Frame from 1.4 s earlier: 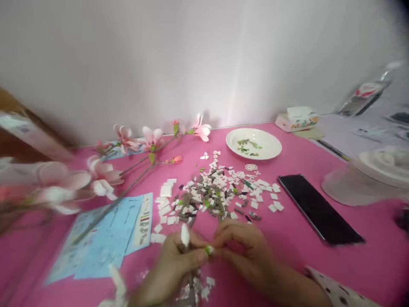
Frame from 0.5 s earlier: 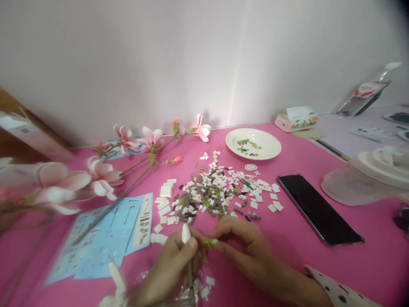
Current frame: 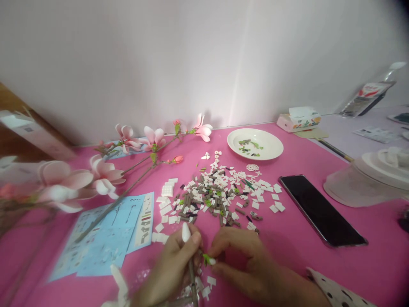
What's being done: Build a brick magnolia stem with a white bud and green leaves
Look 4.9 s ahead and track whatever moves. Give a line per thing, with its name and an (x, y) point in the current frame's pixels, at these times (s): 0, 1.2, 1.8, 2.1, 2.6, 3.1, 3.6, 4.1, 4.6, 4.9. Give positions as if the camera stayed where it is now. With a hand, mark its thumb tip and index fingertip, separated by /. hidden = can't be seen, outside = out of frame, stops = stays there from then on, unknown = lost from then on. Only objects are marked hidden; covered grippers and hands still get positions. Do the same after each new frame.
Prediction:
brick magnolia stem with white flower and buds: (193, 283) (195, 289) (195, 289) (197, 290) (195, 290) (195, 290) (202, 284) (211, 277) (214, 271) (215, 275)
left hand: (200, 230)/(197, 246) (207, 239)/(205, 248) (205, 236)/(204, 247) (209, 236)/(204, 244) (209, 239)/(207, 247) (208, 240)/(208, 249) (208, 244)/(209, 243) (210, 244)/(210, 238) (206, 242)/(210, 240) (208, 246)/(207, 246)
right hand: (213, 266)/(214, 261) (210, 273)/(211, 273) (213, 269)/(212, 270) (214, 270)/(213, 273) (217, 272)/(212, 276) (217, 271)/(211, 276) (219, 259)/(215, 265) (222, 250)/(222, 256) (220, 250)/(215, 239) (223, 250)/(212, 240)

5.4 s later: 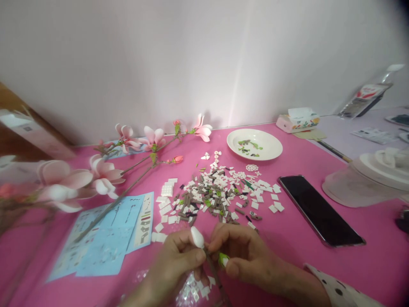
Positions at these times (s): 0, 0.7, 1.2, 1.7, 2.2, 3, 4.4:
brick magnolia stem with white flower and buds: (218, 282) (219, 287) (219, 287) (215, 270) (213, 263) (210, 262) (206, 240)
left hand: (206, 253)/(209, 254) (208, 260)/(209, 261) (208, 262)/(209, 261) (201, 233)/(200, 237) (197, 227)/(197, 234) (207, 254)/(208, 255) (195, 231)/(202, 236)
right hand: (229, 272)/(215, 253) (233, 287)/(219, 264) (232, 278)/(219, 264) (219, 239)/(219, 248) (213, 295)/(223, 296) (212, 287)/(232, 304) (217, 230)/(224, 231)

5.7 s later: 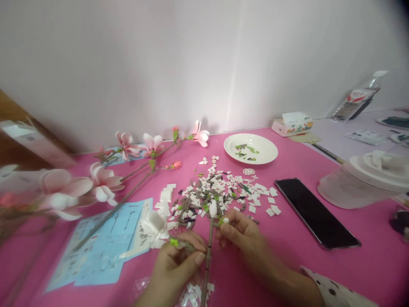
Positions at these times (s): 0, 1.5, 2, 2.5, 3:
left hand: (205, 252)/(202, 252) (208, 254)/(204, 258) (207, 257)/(204, 258) (216, 270)/(208, 252) (218, 279)/(207, 264)
right hand: (220, 223)/(226, 229) (218, 230)/(230, 231) (215, 229)/(214, 232) (215, 229)/(218, 240) (214, 229)/(215, 236)

